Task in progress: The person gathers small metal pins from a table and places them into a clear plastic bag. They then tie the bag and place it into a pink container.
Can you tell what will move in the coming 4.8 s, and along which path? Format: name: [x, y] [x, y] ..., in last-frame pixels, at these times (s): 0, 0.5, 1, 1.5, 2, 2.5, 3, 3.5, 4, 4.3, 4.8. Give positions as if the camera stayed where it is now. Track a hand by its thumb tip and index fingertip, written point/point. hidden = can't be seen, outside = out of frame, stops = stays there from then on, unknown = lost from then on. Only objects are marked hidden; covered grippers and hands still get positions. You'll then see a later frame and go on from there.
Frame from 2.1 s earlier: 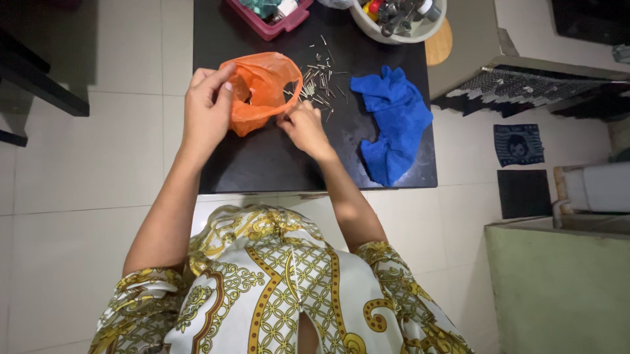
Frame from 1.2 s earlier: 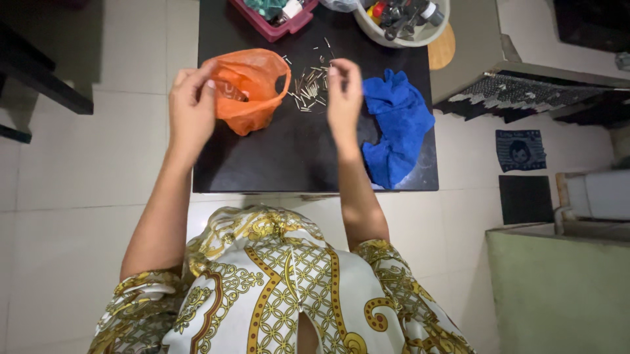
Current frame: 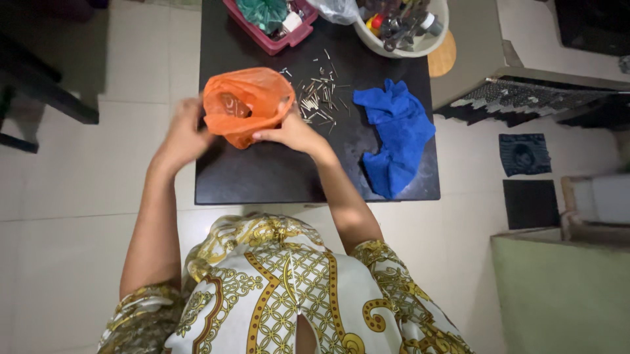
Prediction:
orange plastic bag: [246, 104] [271, 93] [288, 81] [300, 102] [305, 114] [284, 126] [278, 124] [276, 125] [279, 125] [278, 124] [286, 130]
left hand: [220, 121]/[211, 92] [274, 132]/[271, 129] [287, 120]/[291, 112] [299, 118]/[301, 120] [297, 119]/[297, 130] [294, 130]/[291, 118] [285, 122]/[291, 112] [289, 108]/[291, 112] [290, 115]/[289, 107] [289, 112]/[288, 108] [292, 132]/[292, 116]
right hand: [256, 138]/[259, 108] [277, 91]/[272, 79] [281, 118]/[282, 90] [289, 109]/[283, 99] [328, 87]/[317, 89] [280, 141]/[286, 128] [300, 120]/[292, 113] [298, 122]/[291, 122] [296, 123]/[294, 124] [290, 131]/[292, 125] [299, 119]/[302, 115]

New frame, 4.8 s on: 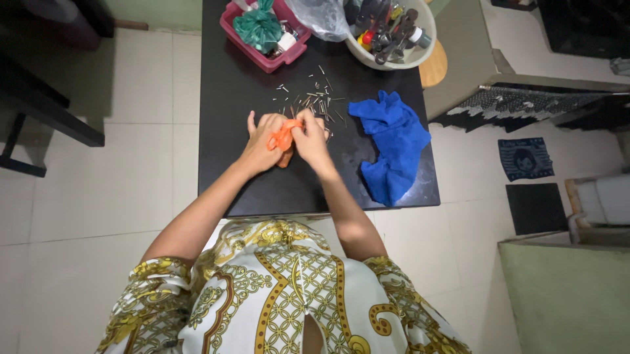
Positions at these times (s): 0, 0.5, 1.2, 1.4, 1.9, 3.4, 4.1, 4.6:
orange plastic bag: [283, 138] [287, 132] [287, 133] [285, 134] [283, 144] [282, 136] [286, 141] [283, 76]
left hand: [289, 139]/[288, 124] [289, 136]/[286, 119] [280, 127]/[279, 120] [277, 114]/[277, 112] [274, 95]/[295, 102] [278, 114]/[286, 114] [293, 130]/[285, 130] [276, 52]/[281, 64]
right hand: [295, 127]/[299, 124] [302, 119]/[298, 114] [301, 122]/[300, 115] [294, 125]/[291, 118] [287, 130]/[285, 115] [290, 125]/[294, 112] [301, 108]/[303, 106] [319, 68]/[333, 39]

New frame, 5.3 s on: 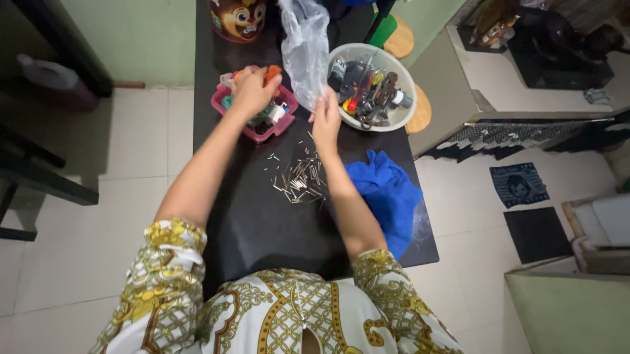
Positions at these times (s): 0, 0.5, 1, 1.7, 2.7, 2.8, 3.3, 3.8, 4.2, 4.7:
clear plastic bag: [305, 54] [294, 113] [290, 128] [294, 151] [254, 154] [257, 153] [258, 154] [257, 159] [242, 145] [239, 153]
left hand: [277, 78]/[266, 71] [286, 100]/[292, 89] [266, 110]/[275, 118] [275, 143]/[273, 147] [248, 153]/[248, 160] [247, 157]/[246, 162] [249, 165]/[229, 133] [238, 168]/[247, 148] [222, 157]/[227, 129] [228, 157]/[230, 138]
right hand: [319, 100]/[320, 88] [303, 121]/[304, 102] [308, 138]/[315, 122] [309, 136]/[307, 131] [264, 161]/[260, 154] [263, 158]/[265, 156] [254, 183]/[255, 145] [303, 143]/[295, 134] [311, 137]/[313, 135] [265, 143]/[262, 141]

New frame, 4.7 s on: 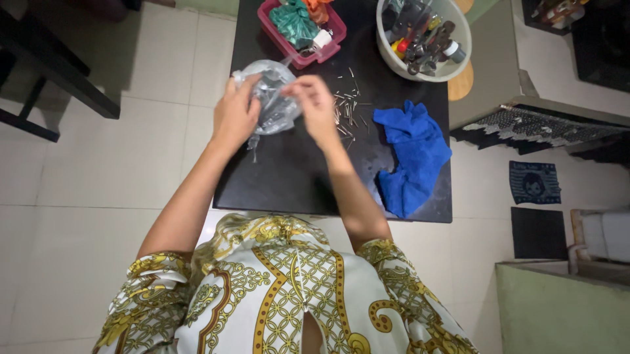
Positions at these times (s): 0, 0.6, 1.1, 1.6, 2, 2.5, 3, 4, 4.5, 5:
clear plastic bag: [270, 97] [275, 108] [271, 105] [263, 104] [245, 96] [277, 109] [288, 113] [287, 117] [292, 122] [293, 121]
pile of small metal pins: [343, 112] [343, 112] [343, 112] [327, 116] [344, 114] [339, 110] stops
left hand: [253, 99]/[258, 77] [256, 103]/[260, 82] [250, 101]/[254, 81] [240, 99]/[243, 81] [216, 92]/[217, 71] [256, 102]/[259, 84] [269, 106]/[271, 83] [267, 112]/[270, 89] [274, 116]/[278, 95] [274, 115]/[277, 93]
right hand: [298, 89]/[294, 86] [339, 73]/[341, 67] [306, 91]/[312, 76] [318, 103]/[322, 97] [298, 95]/[300, 75] [366, 110]/[368, 92] [355, 97]/[356, 94] [364, 122]/[365, 118] [351, 112]/[350, 110] [361, 119]/[363, 113]

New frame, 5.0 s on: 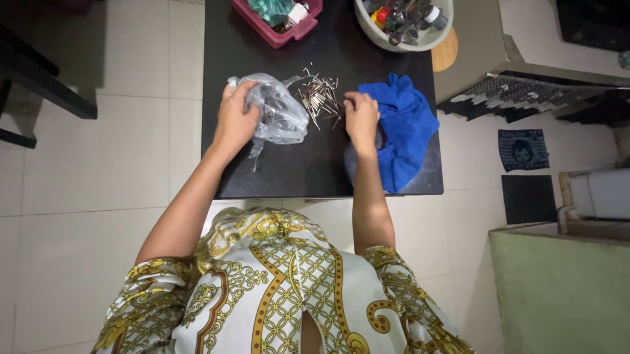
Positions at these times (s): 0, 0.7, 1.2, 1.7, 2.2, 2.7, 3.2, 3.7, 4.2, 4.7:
clear plastic bag: [275, 109] [279, 111] [281, 112] [282, 114] [285, 115] [286, 115] [289, 117] [288, 117] [287, 116] [280, 116]
left hand: [253, 105]/[254, 81] [258, 106]/[260, 83] [260, 108]/[263, 85] [262, 109]/[264, 86] [263, 111]/[266, 88] [265, 110]/[267, 87] [268, 109]/[271, 86] [268, 112]/[271, 90] [265, 112]/[268, 90] [259, 111]/[261, 89]
right hand: [346, 101]/[348, 94] [316, 96]/[316, 87] [350, 115]/[351, 110] [335, 116]/[336, 113] [365, 95]/[366, 90] [356, 102]/[357, 103] [347, 97]/[348, 91] [344, 116]/[347, 115] [327, 99]/[329, 90] [331, 110]/[333, 110]

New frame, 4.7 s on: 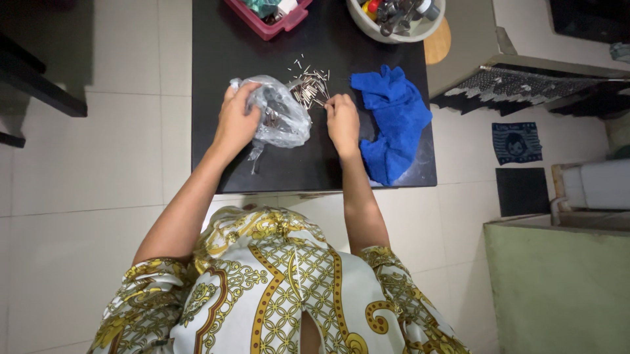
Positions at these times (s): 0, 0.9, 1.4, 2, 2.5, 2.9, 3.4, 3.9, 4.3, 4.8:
clear plastic bag: [277, 112] [273, 112] [267, 112] [260, 114] [256, 113] [260, 115] [266, 115] [272, 114] stops
left hand: [255, 107]/[256, 85] [251, 108]/[253, 85] [247, 107]/[247, 84] [239, 109]/[240, 86] [234, 110]/[235, 88] [237, 114]/[238, 92] [244, 110]/[246, 87] [252, 110]/[250, 85] [256, 110]/[253, 86] [253, 108]/[250, 81]
right hand: [328, 105]/[330, 105] [324, 104]/[326, 97] [318, 96]/[319, 95] [314, 86]/[315, 80] [313, 99]/[315, 98] [320, 92]/[320, 92] [327, 97]/[328, 94] [331, 96]/[330, 95] [321, 94]/[322, 88] [322, 107]/[323, 106]

